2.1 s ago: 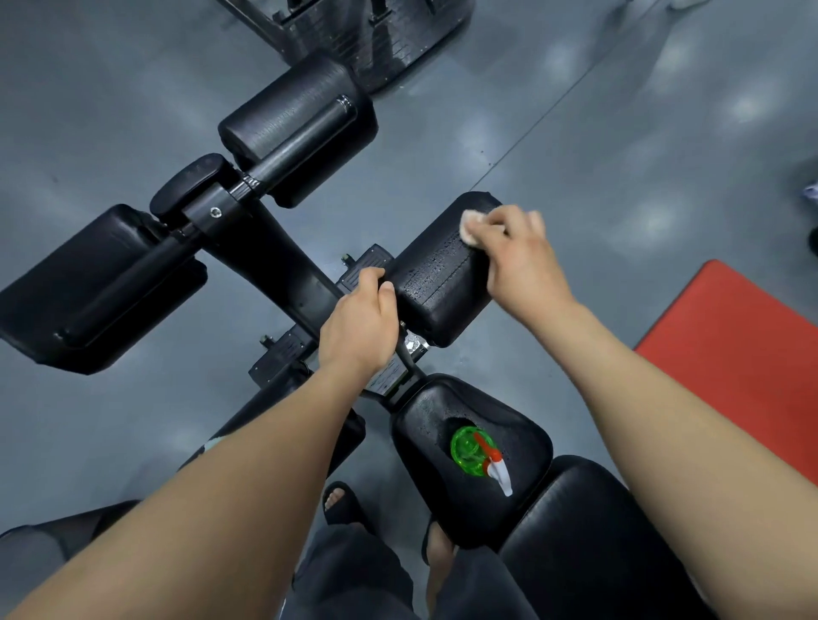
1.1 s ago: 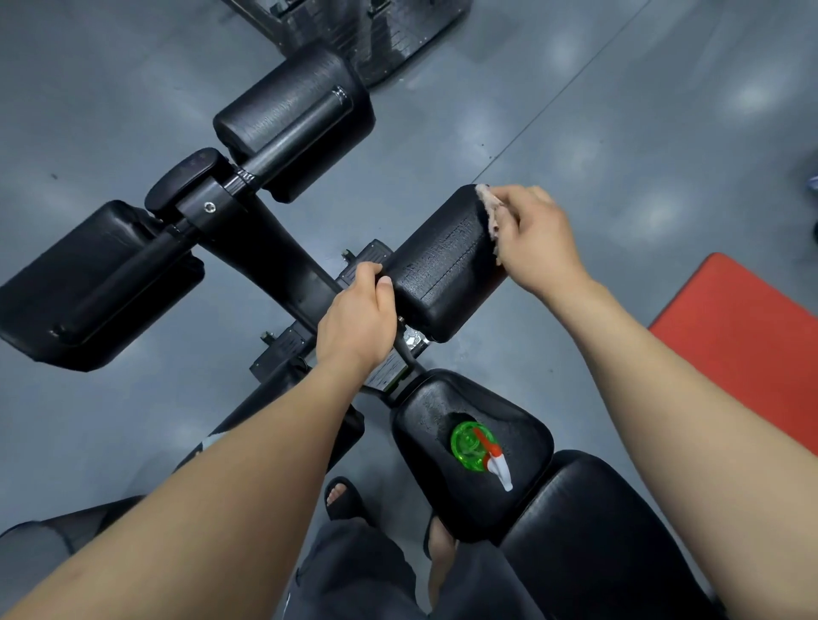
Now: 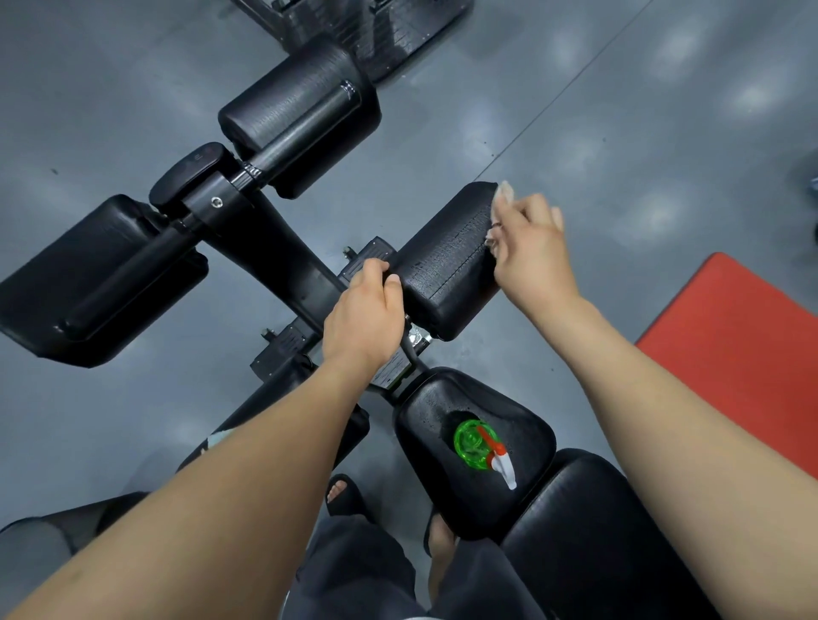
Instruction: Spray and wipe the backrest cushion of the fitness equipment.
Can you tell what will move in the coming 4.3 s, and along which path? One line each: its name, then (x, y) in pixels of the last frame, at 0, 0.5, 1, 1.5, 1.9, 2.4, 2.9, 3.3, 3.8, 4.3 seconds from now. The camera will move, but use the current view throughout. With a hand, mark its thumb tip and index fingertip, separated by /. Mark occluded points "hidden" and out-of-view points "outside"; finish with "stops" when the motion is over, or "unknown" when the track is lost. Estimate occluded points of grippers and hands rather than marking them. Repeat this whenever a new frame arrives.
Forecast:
beige cleaning cloth: (500, 207) (490, 213) (493, 206) (429, 286) (493, 209) (441, 274) (461, 253) (507, 203) stops
left hand: (390, 274)/(387, 270) (389, 275)/(386, 269) (391, 275)/(385, 258) (391, 277)/(387, 266) (392, 271)/(390, 265) (399, 273)/(390, 262) (402, 279)/(392, 265) (406, 280)/(392, 260) (404, 281)/(395, 266) (400, 277)/(396, 258)
right hand: (507, 233)/(500, 197) (508, 232)/(496, 204) (502, 218)/(500, 188) (440, 289)/(430, 257) (502, 218)/(498, 194) (452, 286)/(443, 248) (475, 276)/(462, 236) (520, 219)/(513, 190) (515, 217)/(509, 187) (517, 219)/(502, 189)

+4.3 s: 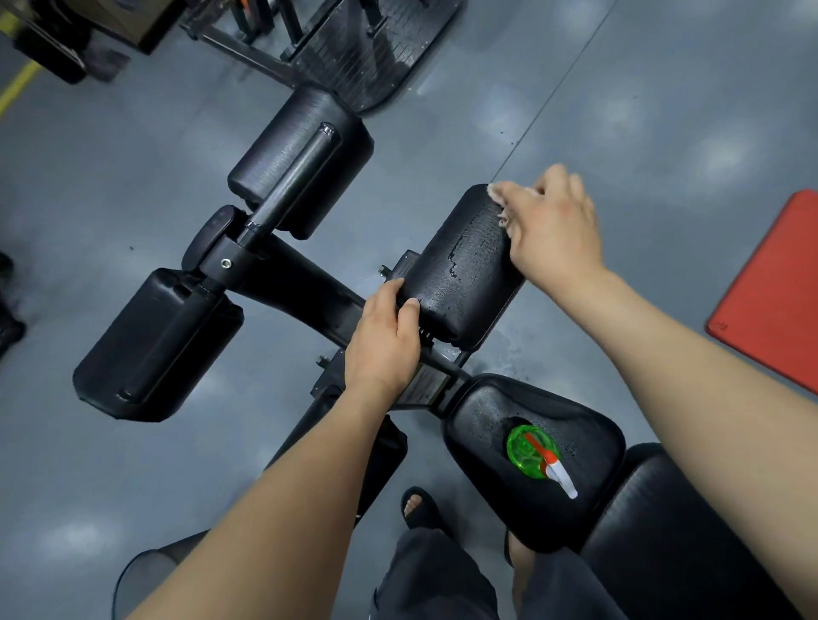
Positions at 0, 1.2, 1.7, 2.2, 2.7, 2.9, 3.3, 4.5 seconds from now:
beige cleaning cloth: (500, 205) (507, 241) (481, 275) (463, 293) (474, 249) (486, 222) (447, 247) (488, 194)
right hand: (518, 217)/(498, 189) (515, 199)/(538, 196) (473, 250)/(501, 245) (472, 297)/(471, 266) (472, 268)/(478, 237) (490, 230)/(491, 211) (449, 268)/(450, 250) (487, 212)/(485, 202)

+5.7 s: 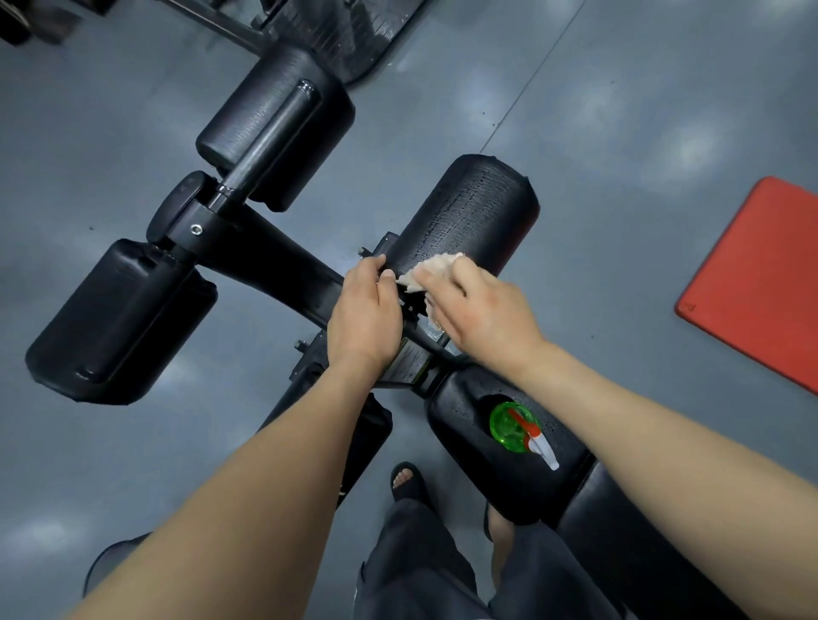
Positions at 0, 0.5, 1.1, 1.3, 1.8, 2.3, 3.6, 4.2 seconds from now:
beige cleaning cloth: (431, 272) (509, 185) (479, 177) (442, 218) (485, 168) (475, 191) (469, 198) (456, 226)
right hand: (438, 300)/(425, 270) (512, 200)/(504, 183) (492, 174)/(491, 164) (443, 243)/(442, 223) (494, 176)/(490, 163) (479, 211)/(469, 186) (471, 218)/(458, 197) (458, 241)/(453, 223)

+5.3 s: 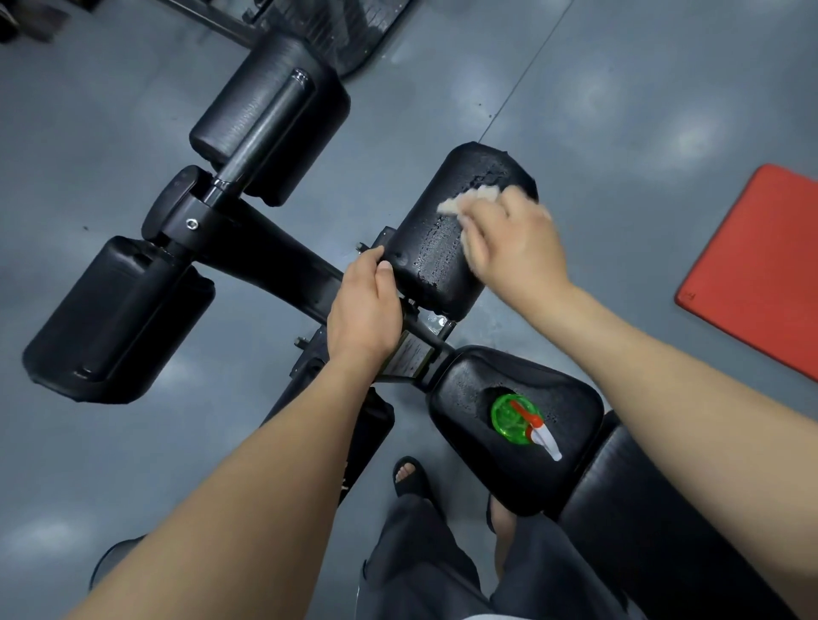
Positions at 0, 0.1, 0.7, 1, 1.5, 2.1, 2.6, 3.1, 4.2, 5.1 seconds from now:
beige cleaning cloth: (469, 201) (428, 254) (511, 195) (493, 164) (489, 163) (474, 159) (431, 216) (497, 181) (489, 137) (434, 255)
right hand: (469, 222)/(469, 211) (436, 274)/(429, 257) (523, 186)/(522, 178) (501, 161)/(496, 152) (495, 151)/(495, 147) (480, 145)/(486, 147) (439, 234)/(435, 230) (506, 170)/(502, 171) (499, 140)/(510, 144) (439, 278)/(430, 259)

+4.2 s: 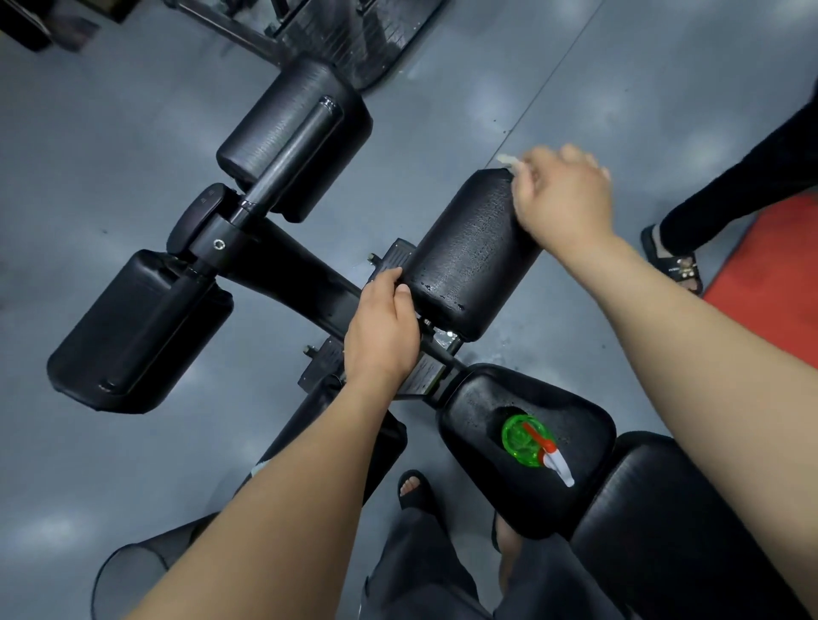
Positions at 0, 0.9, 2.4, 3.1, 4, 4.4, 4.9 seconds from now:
beige cleaning cloth: (510, 164) (454, 279) (453, 221) (422, 263) (436, 243) (447, 235) (427, 268)
right hand: (521, 167)/(531, 170) (457, 301)/(449, 282) (465, 225)/(469, 221) (435, 275)/(438, 275) (450, 249)/(450, 251) (459, 249)/(459, 246) (437, 278)/(435, 279)

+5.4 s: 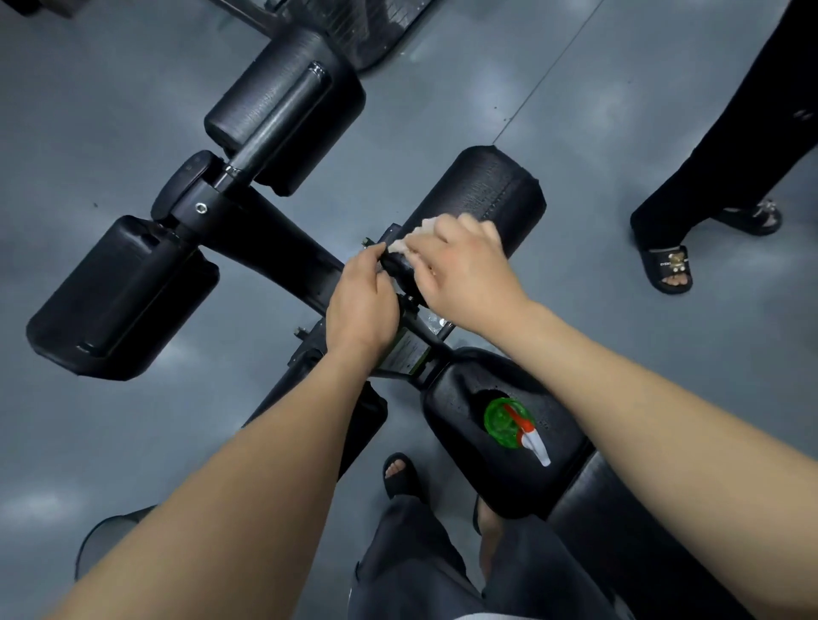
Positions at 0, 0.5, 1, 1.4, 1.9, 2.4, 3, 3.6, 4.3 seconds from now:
beige cleaning cloth: (412, 238) (427, 274) (405, 274) (457, 334) (462, 380) (459, 392) stops
light blue cleaning cloth: (240, 432) (240, 432) (240, 432) (240, 432) (240, 432) (282, 461) (304, 395) (503, 262) (487, 201)
left hand: (376, 273)/(387, 246) (392, 280)/(402, 281) (378, 367)/(387, 326) (426, 387)/(421, 372) (437, 417)/(438, 402) (229, 452)/(230, 419) (278, 402)/(267, 397) (405, 287)/(429, 281) (433, 286)/(391, 244)
right hand: (419, 255)/(414, 250) (433, 296)/(418, 262) (413, 307)/(373, 284) (485, 351)/(467, 345) (482, 372)/(473, 368) (299, 433)/(295, 422) (342, 387)/(337, 382) (525, 264)/(517, 255) (496, 216)/(495, 205)

